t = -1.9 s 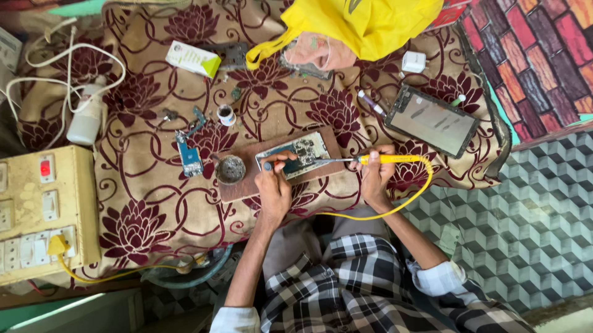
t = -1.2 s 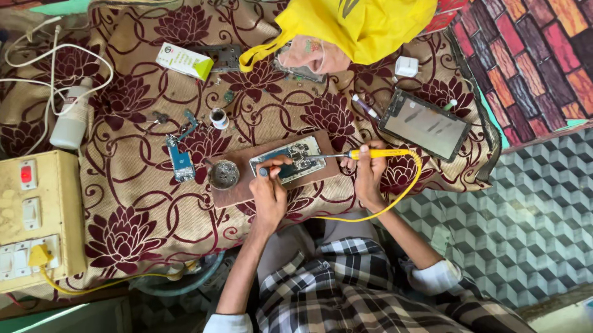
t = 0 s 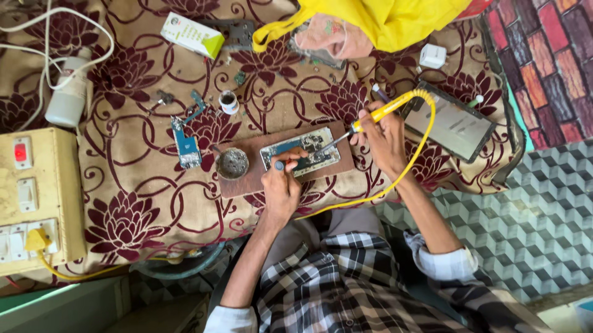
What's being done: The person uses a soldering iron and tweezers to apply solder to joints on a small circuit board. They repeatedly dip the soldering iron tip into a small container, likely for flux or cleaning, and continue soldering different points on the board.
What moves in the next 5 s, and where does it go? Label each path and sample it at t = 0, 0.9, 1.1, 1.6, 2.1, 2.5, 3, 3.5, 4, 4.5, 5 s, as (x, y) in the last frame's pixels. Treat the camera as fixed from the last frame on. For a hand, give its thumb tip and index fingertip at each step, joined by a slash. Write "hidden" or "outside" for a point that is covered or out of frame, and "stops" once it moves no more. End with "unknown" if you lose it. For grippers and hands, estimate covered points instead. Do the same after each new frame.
yellow soldering iron: (367, 120) (338, 102) (332, 100) (349, 103) (333, 111) (351, 116) (378, 140) (373, 132) (369, 127) (368, 129) (365, 129)
right hand: (362, 113)/(359, 123) (328, 101)/(331, 106) (320, 103)/(324, 108) (332, 110)/(339, 106) (322, 119)/(331, 113) (338, 120)/(343, 121) (379, 130)/(379, 134) (371, 122)/(374, 129) (369, 117)/(370, 129) (367, 120)/(367, 128) (363, 122)/(364, 130)

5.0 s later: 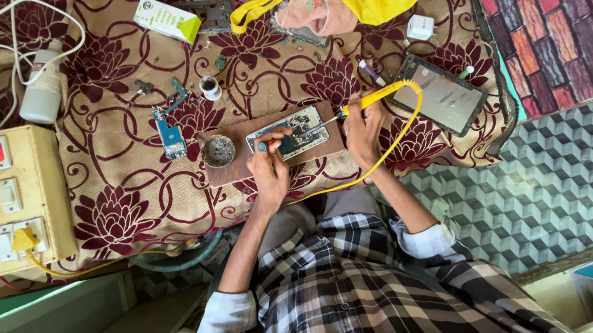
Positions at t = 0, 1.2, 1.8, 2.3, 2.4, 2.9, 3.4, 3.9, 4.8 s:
yellow soldering iron: (356, 106) (355, 108) (357, 109) (385, 125) (386, 130) (380, 137) (379, 139) stops
right hand: (354, 99)/(355, 107) (355, 100)/(349, 112) (354, 102)/(354, 114) (384, 114)/(379, 121) (391, 123)/(384, 128) (386, 133)/(381, 133) (381, 136)/(378, 135) stops

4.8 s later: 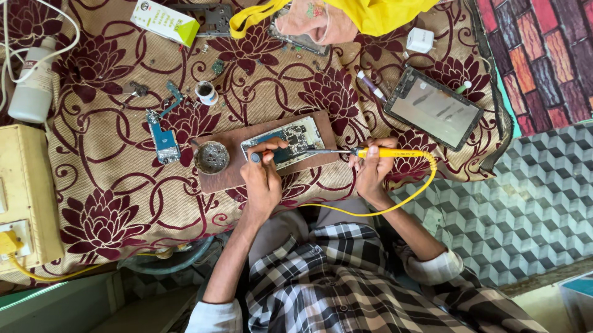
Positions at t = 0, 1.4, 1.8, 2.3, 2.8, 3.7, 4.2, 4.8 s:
yellow soldering iron: (369, 153) (366, 147) (364, 143) (364, 144) (361, 142) (364, 139) (366, 136) (358, 133)
right hand: (374, 148)/(373, 147) (369, 139)/(368, 145) (366, 135)/(365, 140) (369, 137)/(365, 141) (365, 134)/(360, 141) (367, 130)/(365, 139) (369, 127)/(363, 139) (357, 126)/(355, 136)

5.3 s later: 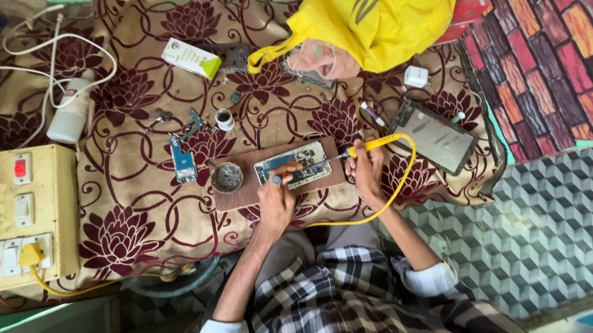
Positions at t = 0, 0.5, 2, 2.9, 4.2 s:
yellow soldering iron: (359, 149) (358, 149) (381, 169) (374, 171) (374, 169)
right hand: (357, 141)/(359, 151) (356, 141)/(356, 152) (386, 163)/(385, 166) (379, 163)/(378, 167) (380, 162)/(378, 166)

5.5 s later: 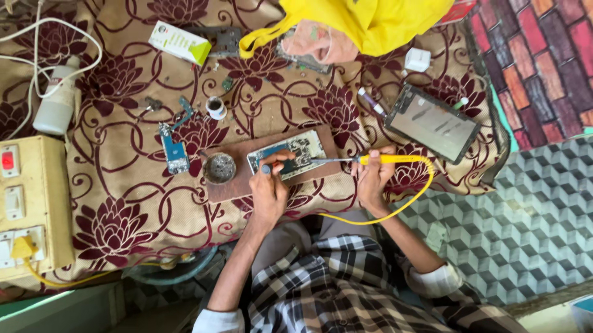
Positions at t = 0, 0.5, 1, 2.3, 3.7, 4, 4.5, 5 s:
yellow soldering iron: (371, 159) (372, 156) (373, 161) (359, 151) (373, 161) (370, 165) stops
right hand: (375, 152)/(375, 157) (374, 150)/(373, 154) (378, 153)/(378, 157) (359, 141)/(362, 148) (381, 153)/(378, 158) (375, 158)/(374, 161) stops

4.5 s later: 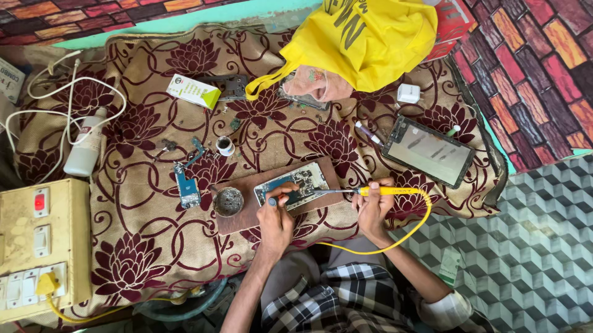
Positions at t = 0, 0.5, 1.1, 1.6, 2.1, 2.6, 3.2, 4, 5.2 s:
yellow soldering iron: (369, 191) (369, 189) (369, 190) (370, 192) (369, 191) (365, 190) (362, 188) (368, 187) (386, 173)
right hand: (374, 184)/(373, 188) (376, 184)/(375, 186) (375, 186)/(372, 188) (374, 187)/(373, 187) (375, 184)/(374, 186) (369, 185)/(368, 189) (367, 183)/(365, 187) (369, 182)/(367, 187) (401, 171)/(381, 178)

